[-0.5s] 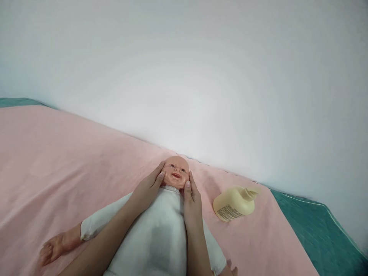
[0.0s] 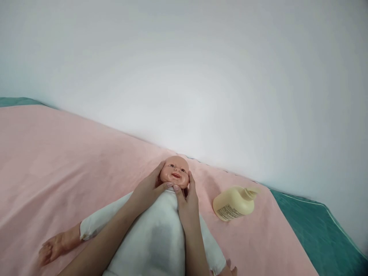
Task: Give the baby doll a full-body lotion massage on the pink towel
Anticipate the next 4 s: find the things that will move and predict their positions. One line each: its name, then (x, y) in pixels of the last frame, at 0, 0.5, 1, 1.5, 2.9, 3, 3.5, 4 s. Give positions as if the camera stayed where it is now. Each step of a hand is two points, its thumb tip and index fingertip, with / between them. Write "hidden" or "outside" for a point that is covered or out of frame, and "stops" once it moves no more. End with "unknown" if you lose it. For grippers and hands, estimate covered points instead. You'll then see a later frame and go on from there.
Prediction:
left hand: (171, 180)/(163, 161) (166, 174)/(163, 161) (168, 180)/(164, 163) (169, 183)/(163, 163) (166, 179)/(162, 163) (164, 176)/(162, 163) (169, 183)/(162, 164) (165, 179)/(162, 164)
right hand: (176, 183)/(190, 171) (188, 181)/(189, 171) (179, 183)/(190, 171) (176, 186)/(191, 172) (181, 185)/(189, 172) (184, 184)/(189, 172) (176, 186)/(189, 173) (182, 184)/(189, 173)

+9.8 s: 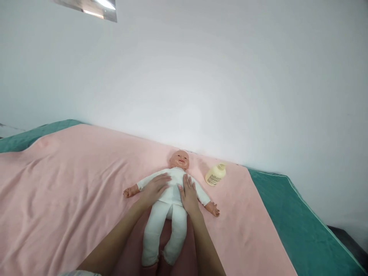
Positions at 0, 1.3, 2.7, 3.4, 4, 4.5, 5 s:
left hand: (168, 184)/(171, 179) (158, 181)/(165, 177) (142, 185)/(139, 176) (130, 195)/(127, 194) (141, 180)/(136, 172) (173, 197)/(178, 192) (172, 199)/(176, 185)
right hand: (179, 185)/(183, 174) (174, 185)/(179, 172) (205, 205)/(200, 198) (212, 212)/(216, 206) (214, 201)/(220, 193) (186, 200)/(187, 190) (183, 203)/(182, 194)

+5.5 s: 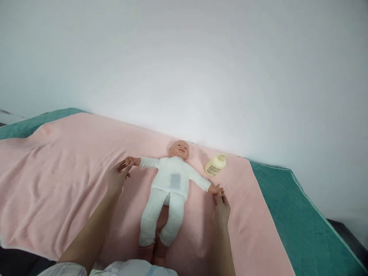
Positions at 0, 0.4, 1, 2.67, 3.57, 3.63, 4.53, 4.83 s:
left hand: (133, 162)/(130, 159) (134, 164)/(131, 163) (165, 180)/(171, 172) (133, 167)/(131, 164) (165, 184)/(173, 182) (166, 184)/(172, 183) (127, 171)/(126, 169) (134, 166)/(131, 162)
right hand: (219, 189)/(218, 187) (217, 190)/(217, 188) (191, 187)/(195, 178) (215, 188)/(217, 186) (179, 188)/(174, 182) (179, 188)/(174, 182) (215, 189)/(216, 186) unknown

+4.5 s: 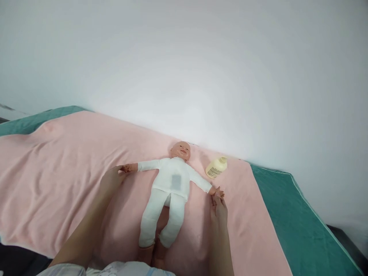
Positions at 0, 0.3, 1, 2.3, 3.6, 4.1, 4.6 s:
left hand: (129, 170)/(127, 168) (136, 166)/(133, 162) (167, 186)/(174, 175) (129, 173)/(128, 166) (168, 184)/(175, 183) unknown

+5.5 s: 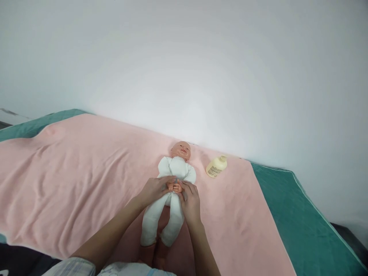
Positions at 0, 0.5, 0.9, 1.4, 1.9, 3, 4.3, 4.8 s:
left hand: (171, 188)/(175, 177) (161, 179)/(162, 170) (132, 172)/(130, 168) (131, 170)/(130, 167) (167, 185)/(169, 177) (141, 174)/(140, 166) (163, 138)/(164, 146) (166, 143)/(166, 146)
right hand: (180, 189)/(178, 180) (193, 188)/(196, 178) (215, 196)/(218, 187) (215, 197)/(219, 187) (188, 185)/(190, 175) (207, 190)/(211, 181) (185, 151)/(184, 149) (201, 151)/(197, 153)

